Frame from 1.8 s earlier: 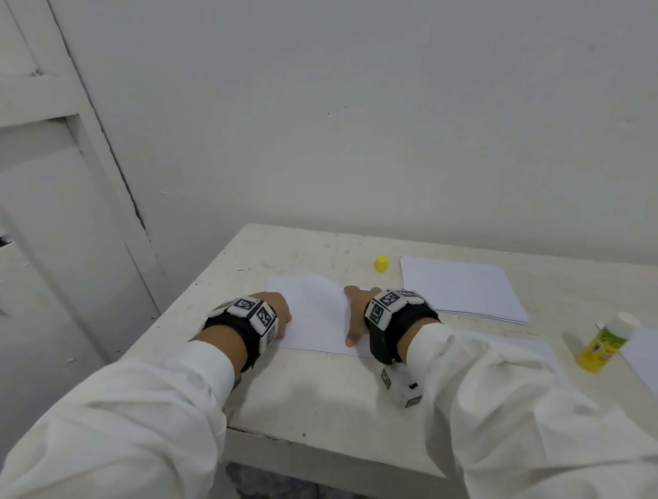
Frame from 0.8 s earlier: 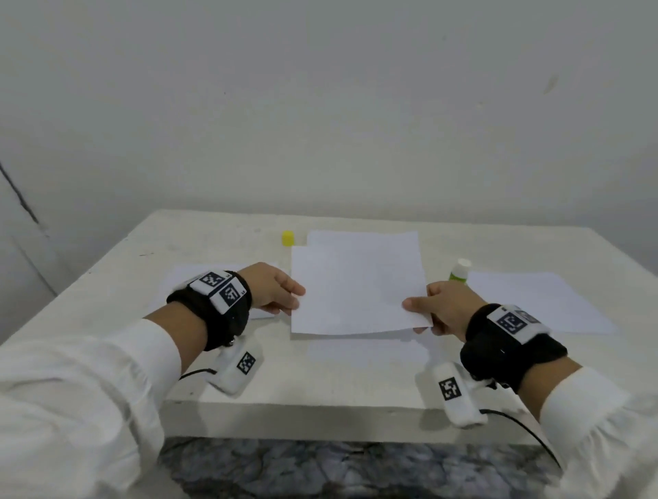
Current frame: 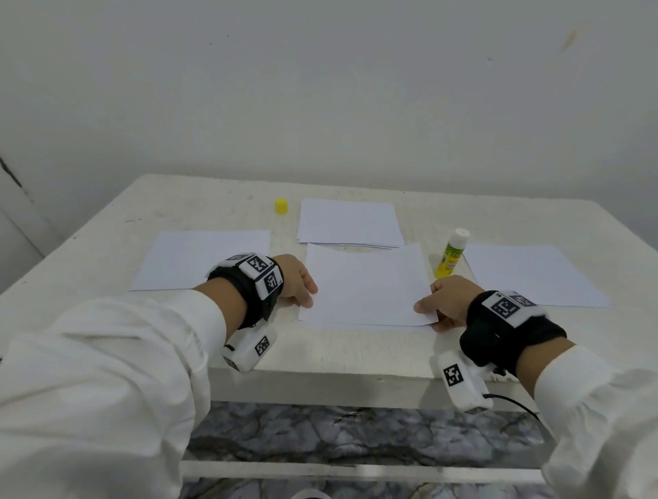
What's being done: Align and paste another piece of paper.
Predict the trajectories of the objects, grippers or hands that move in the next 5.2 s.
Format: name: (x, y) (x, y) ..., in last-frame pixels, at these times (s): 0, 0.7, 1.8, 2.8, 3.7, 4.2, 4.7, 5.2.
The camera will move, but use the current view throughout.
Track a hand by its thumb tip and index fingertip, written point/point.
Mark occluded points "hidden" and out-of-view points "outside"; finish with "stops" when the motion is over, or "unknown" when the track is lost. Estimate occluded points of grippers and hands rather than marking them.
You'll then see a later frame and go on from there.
white paper sheet: (367, 287) (366, 292) (368, 291) (325, 287) (384, 294) (351, 295) (339, 274) (347, 295)
left hand: (311, 304)/(314, 293) (309, 310)/(314, 299) (308, 312)/(313, 301) (309, 323)/(313, 268) (383, 334)/(379, 264) (313, 325)/(311, 255) (305, 329)/(308, 258) (306, 329)/(304, 266)
right hand: (417, 310)/(432, 302) (415, 314)/(424, 305) (430, 323)/(433, 308) (326, 322)/(335, 281) (388, 328)/(393, 261) (390, 331)/(382, 267) (319, 321)/(296, 295) (394, 324)/(381, 262)

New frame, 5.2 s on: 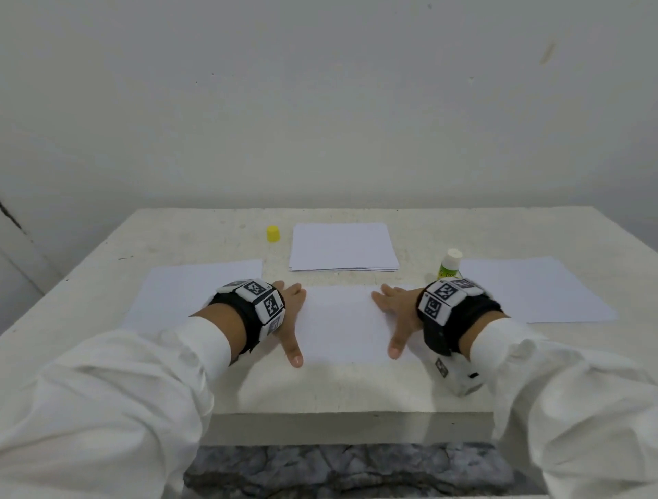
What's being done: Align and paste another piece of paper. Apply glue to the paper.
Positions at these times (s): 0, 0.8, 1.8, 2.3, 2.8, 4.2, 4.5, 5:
white paper sheet: (341, 323) (353, 323) (330, 277) (338, 242) (341, 241) (389, 249) stops
left hand: (300, 363)/(297, 294) (318, 344)/(301, 290) (276, 287)/(290, 272) (300, 251)/(303, 230) (304, 260)/(297, 246) (520, 299)/(495, 281) (525, 313)/(474, 286) unknown
right hand: (391, 353)/(376, 287) (409, 354)/(397, 297) (376, 305)/(389, 295) (379, 263)/(387, 260) (368, 268)/(381, 256) (537, 333)/(537, 326) (558, 325)/(558, 319) unknown

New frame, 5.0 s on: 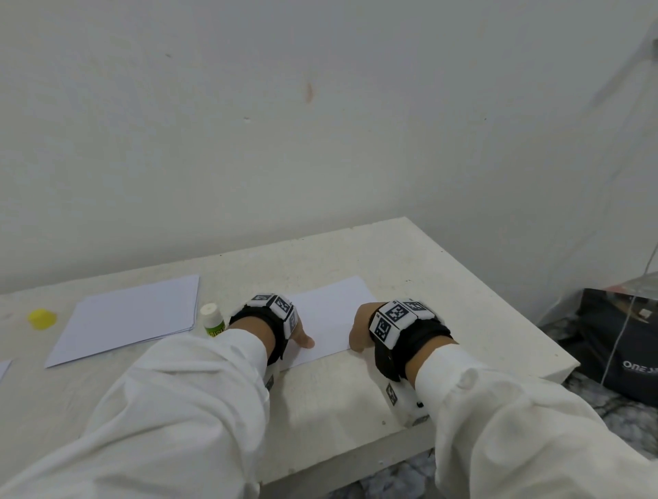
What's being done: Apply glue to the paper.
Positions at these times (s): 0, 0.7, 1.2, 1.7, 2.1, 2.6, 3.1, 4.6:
white paper sheet: (329, 318) (328, 318) (332, 316) (334, 314) (342, 303) (321, 279) (104, 310) (57, 442)
yellow glue stick: (213, 321) (213, 321) (213, 321) (213, 321) (213, 321) (212, 326) (211, 330) (2, 383)

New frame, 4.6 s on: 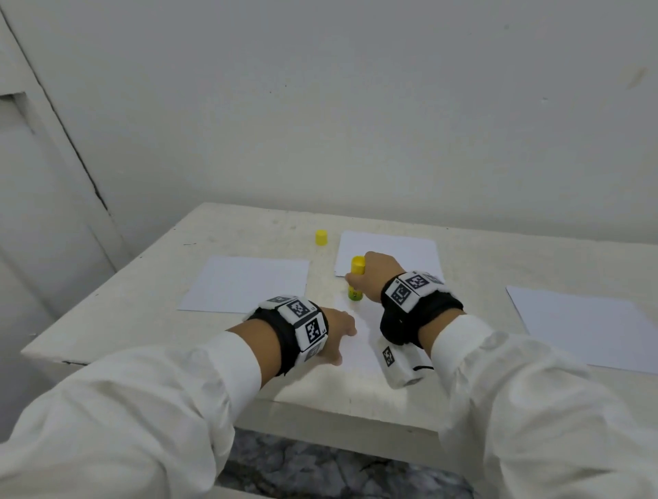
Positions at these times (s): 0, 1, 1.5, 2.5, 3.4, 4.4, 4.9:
white paper sheet: (362, 334) (364, 333) (368, 350) (436, 323) (477, 331) (482, 339) (318, 305)
white paper sheet: (249, 284) (249, 284) (249, 284) (249, 284) (249, 284) (249, 284) (270, 285)
yellow glue stick: (357, 278) (352, 287) (351, 326) (456, 284) (478, 332) (495, 298) (497, 296)
left hand: (340, 355)/(351, 323) (337, 359)/(336, 299) (335, 361)/(344, 299) (364, 350)/(354, 292) (434, 353)/(420, 303) (422, 334)/(418, 318) (263, 300)/(252, 278)
right hand: (350, 272)/(363, 268) (344, 286)/(361, 288) (343, 327)/(361, 327) (445, 283)/(463, 285) (465, 331)/(480, 335) (487, 321)/(506, 297) (334, 300)/(351, 305)

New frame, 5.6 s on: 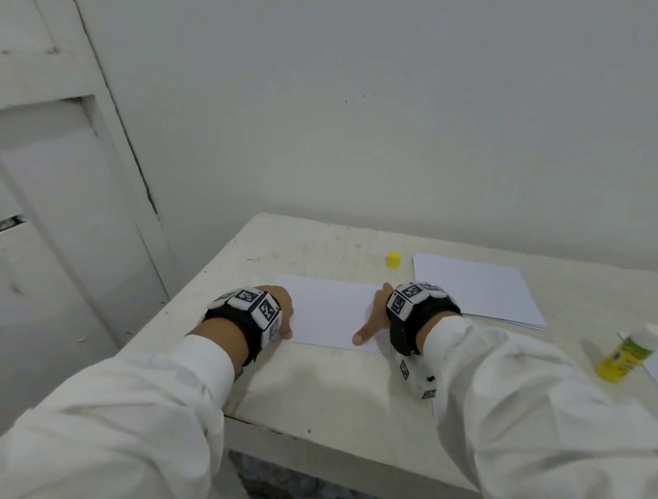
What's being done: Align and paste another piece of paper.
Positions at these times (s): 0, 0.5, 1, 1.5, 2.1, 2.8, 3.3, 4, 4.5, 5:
white paper sheet: (327, 312) (330, 294) (510, 338) (521, 376) (511, 380) (514, 382) (522, 383) (523, 384) (513, 387) (458, 365)
left hand: (290, 331)/(286, 307) (293, 326)/(285, 293) (427, 351)/(435, 343) (442, 386)/(444, 375) (440, 395)/(441, 381) (439, 401)/(444, 386) (437, 401)/(442, 385) (438, 401)/(443, 386) (437, 400)/(433, 356) (441, 401)/(428, 351)
right hand: (351, 340)/(378, 309) (366, 308)/(384, 306) (570, 377)/(573, 369) (578, 411)/(591, 410) (575, 419)/(581, 409) (578, 420)/(586, 413) (594, 426)/(604, 416) (599, 434)/(617, 424) (597, 426)/(601, 392) (447, 403)/(443, 342)

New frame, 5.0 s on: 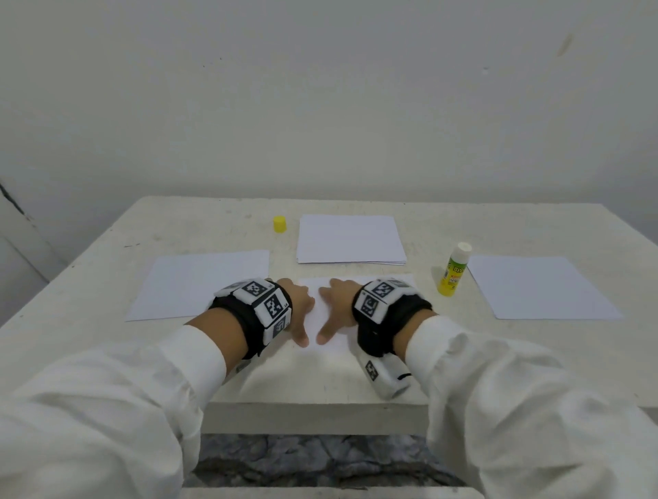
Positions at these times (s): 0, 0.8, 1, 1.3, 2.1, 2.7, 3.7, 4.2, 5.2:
white paper sheet: (321, 307) (386, 313) (377, 311) (348, 314) (341, 315) (364, 314) (353, 295) (344, 227) (356, 232)
left hand: (310, 340)/(305, 301) (383, 344)/(374, 292) (368, 346)/(349, 295) (308, 342)/(304, 276) (306, 345)/(299, 288) (321, 333)/(301, 261) (300, 290)/(317, 277) (308, 244)/(308, 228) (362, 276)/(341, 273)
right hand: (316, 341)/(321, 291) (390, 338)/(390, 285) (391, 338)/(390, 282) (393, 343)/(381, 282) (387, 339)/(377, 279) (430, 338)/(395, 278) (394, 324)/(385, 282) (373, 250)/(387, 242) (375, 299)/(396, 301)

